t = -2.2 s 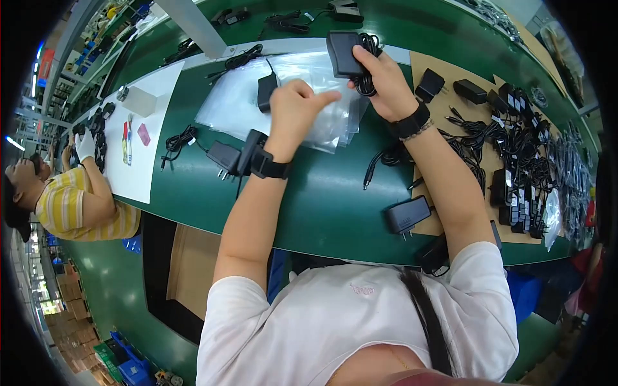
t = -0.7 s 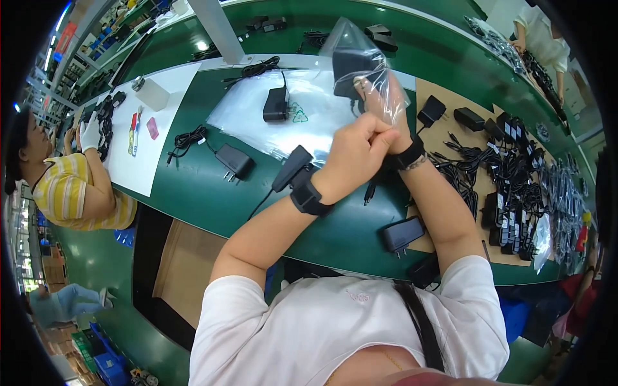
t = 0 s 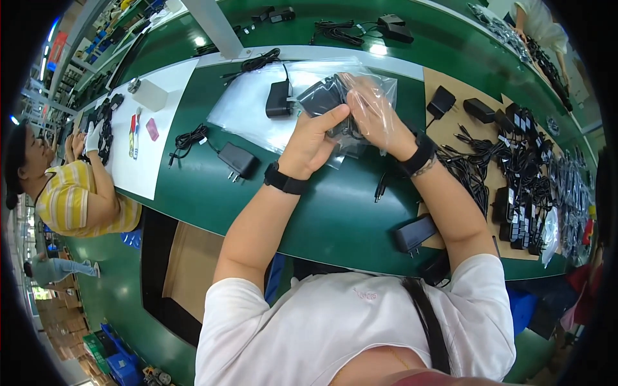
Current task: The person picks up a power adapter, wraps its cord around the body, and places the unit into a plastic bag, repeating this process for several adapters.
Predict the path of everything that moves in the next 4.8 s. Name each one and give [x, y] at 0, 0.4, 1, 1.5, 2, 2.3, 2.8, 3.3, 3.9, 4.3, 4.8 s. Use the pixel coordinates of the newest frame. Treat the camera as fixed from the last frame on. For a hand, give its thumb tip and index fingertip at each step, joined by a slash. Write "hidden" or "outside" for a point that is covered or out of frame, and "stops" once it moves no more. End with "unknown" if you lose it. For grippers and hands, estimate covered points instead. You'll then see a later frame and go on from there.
black power adapter with cord: [323, 99] [325, 107] [299, 98] [303, 103] [332, 115] [334, 115] [330, 115] [461, 47] [489, 70] stops
clear plastic bag: [348, 101] [347, 112] [325, 90] [338, 82] [350, 98] [339, 99] [332, 113] [461, 47] [489, 70] stops
black power adapter with cord: [396, 29] [396, 29] [396, 29] [396, 29] [396, 29] [396, 29] [396, 29] [396, 29] [430, 16] outside [275, 37]
left hand: [343, 106]/[346, 91] [350, 120]/[348, 97] [325, 104]/[315, 85] [327, 105]/[319, 87] [333, 100]/[333, 98] [316, 96]/[321, 108] [297, 93]/[295, 107] [292, 96]/[285, 92] [301, 107]/[297, 103] [319, 100]/[312, 85] [230, 25]/[243, 13]
right hand: [351, 95]/[343, 75] [351, 99]/[342, 77] [367, 81]/[360, 77] [356, 98]/[337, 79] [345, 109]/[338, 101] [357, 87]/[339, 99] [340, 101]/[325, 92] [473, 46]/[471, 45] [441, 39]/[449, 44] outside/[476, 3] [330, 131]/[310, 107]

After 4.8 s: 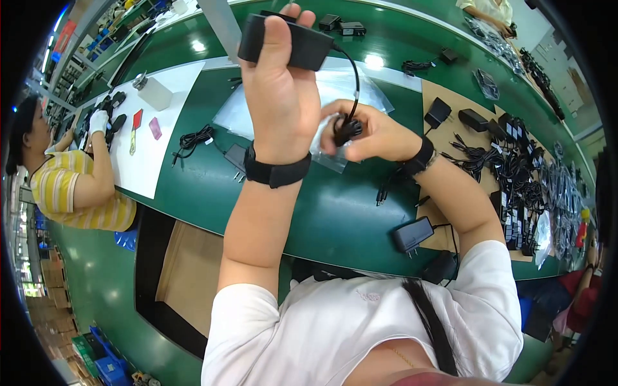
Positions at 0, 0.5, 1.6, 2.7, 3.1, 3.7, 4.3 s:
black power adapter with cord: [287, 43] [332, 92] [295, 113] [288, 128] [310, 107] [319, 133] [319, 119]
black power adapter with cord: [448, 56] [448, 56] [448, 56] [447, 86] [457, 112] stops
left hand: [263, 26]/[271, 17] [356, 94]/[338, 85] [338, 109]/[308, 93] [337, 116]/[308, 97] [349, 113]/[329, 98] [363, 129]/[325, 106] [350, 111]/[324, 102]
right hand: [341, 131]/[322, 109] [365, 86]/[354, 71] [346, 139]/[330, 87] [482, 98]/[487, 99] [461, 141]/[460, 136] [353, 129]/[337, 129] [373, 124]/[358, 106]

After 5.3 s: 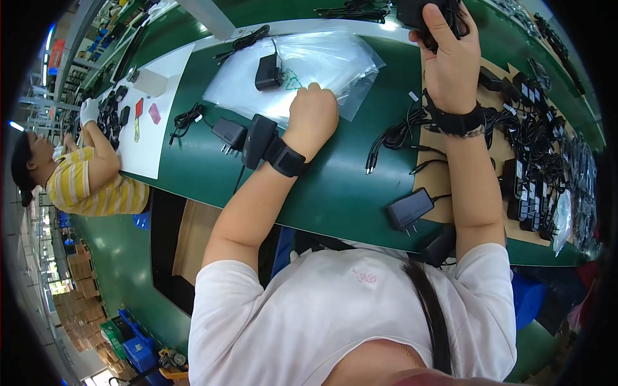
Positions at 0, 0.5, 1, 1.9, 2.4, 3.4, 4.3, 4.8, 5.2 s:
black power adapter with cord: [421, 13] [399, 13] [350, 40] [327, 56] [324, 46] [372, 42] [307, 60] [264, 57] [288, 58]
clear plastic bag: [314, 72] [309, 81] [323, 81] [311, 47] [304, 47] [374, 30] [332, 62] [292, 56] [327, 44]
left hand: [335, 105]/[323, 103] [311, 94]/[293, 99] [327, 70]/[310, 91] [350, 75]/[345, 75] [350, 70]/[342, 65] [385, 66]/[357, 38] [341, 77]/[339, 61] [306, 66]/[298, 52] [319, 69]/[308, 53]
right hand: [443, 3]/outside [421, 5]/outside [358, 51]/[367, 29] [346, 71]/[339, 64] [349, 66]/[351, 30] [369, 43]/[364, 30] [343, 69]/[335, 46] [366, 45]/[358, 32] [402, 29]/[395, 34]

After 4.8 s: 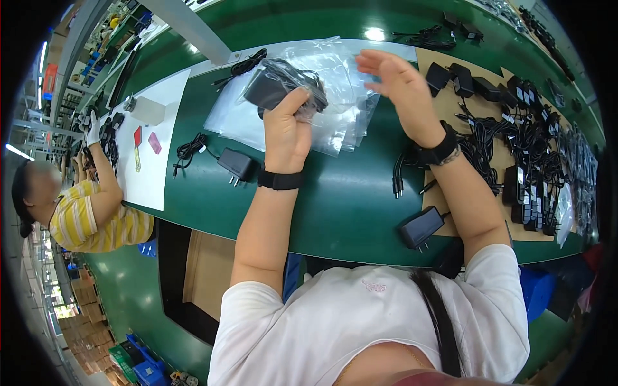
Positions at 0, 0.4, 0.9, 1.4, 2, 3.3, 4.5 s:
black power adapter with cord: [273, 89] [298, 90] [332, 103] [345, 110] [341, 117] [467, 25] [467, 25]
clear plastic bag: [299, 85] [334, 72] [359, 76] [350, 90] [342, 114] [467, 25] [467, 25]
left hand: [312, 93]/[303, 79] [326, 96]/[314, 79] [371, 109]/[360, 87] [330, 95]/[332, 91] [317, 90]/[318, 102] [294, 94]/[290, 92] [422, 138]/[422, 122]
right hand: [373, 71]/[363, 55] [407, 52]/[400, 56] [377, 73]/[350, 74] [360, 92]/[351, 95] [355, 101]/[344, 102] [477, 47]/[483, 53] [553, 172]/[553, 161]

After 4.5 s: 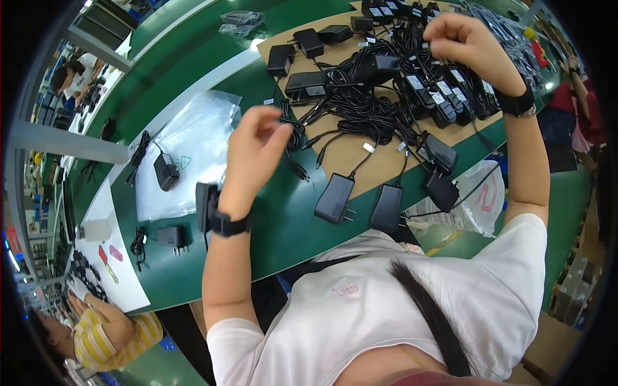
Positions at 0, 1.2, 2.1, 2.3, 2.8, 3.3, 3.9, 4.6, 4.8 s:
black power adapter with cord: [309, 42] [309, 42] [309, 42] [309, 42] [309, 42] [309, 42] [309, 42] [326, 13] [332, 16]
black power adapter with cord: [335, 34] [335, 34] [331, 27] outside outside hidden hidden hidden hidden
black power adapter with cord: [379, 68] [166, 147] [198, 157] [205, 155] stops
left hand: [281, 126]/[273, 112] [141, 144]/[180, 115] [180, 145]/[199, 136] [186, 142]/[205, 135] [188, 141]/[204, 139] [187, 143]/[204, 144] [189, 143]/[203, 143] [191, 140]/[204, 141] [194, 140]/[206, 141]
right hand: [436, 53]/[429, 43] [351, 24]/[355, 11] [340, 33]/[341, 16] [351, 5]/outside [352, 20]/[359, 15] [347, 8]/outside [300, 23]/[301, 11] [325, 17]/[329, 7] [339, 20]/[345, 12]

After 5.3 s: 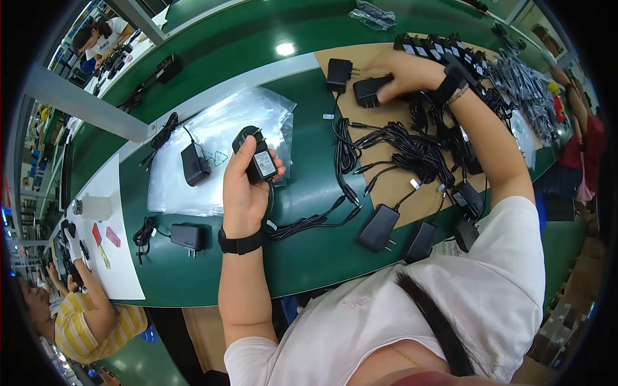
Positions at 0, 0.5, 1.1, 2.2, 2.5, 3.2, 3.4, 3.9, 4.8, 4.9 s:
black power adapter with cord: [372, 91] [401, 48] hidden hidden hidden hidden hidden hidden hidden hidden
black power adapter with cord: [256, 155] [258, 157] [258, 155] [254, 154] [259, 152] [229, 156] [220, 153] [234, 154] [240, 152] [239, 152]
black power adapter with cord: [169, 68] [169, 68] [169, 68] [169, 68] [169, 68] [186, 47] [191, 48] [339, 63] [342, 91] [340, 94]
left hand: [249, 138]/[260, 142] [250, 138]/[261, 141] [250, 137]/[260, 140] [249, 136]/[256, 139] [260, 136]/[265, 138] [235, 142]/[230, 144] [229, 142]/[224, 142] [234, 138]/[234, 138] [240, 136]/[240, 137] [241, 135]/[241, 137]
right hand: [386, 90]/[369, 55] [395, 51]/[407, 45] [381, 43]/[382, 22] [376, 66]/[378, 64] [318, 44]/[316, 37] [193, 63]/[197, 50] [210, 42]/[216, 36] outside [362, 92]/[363, 92] [359, 89]/[361, 86]

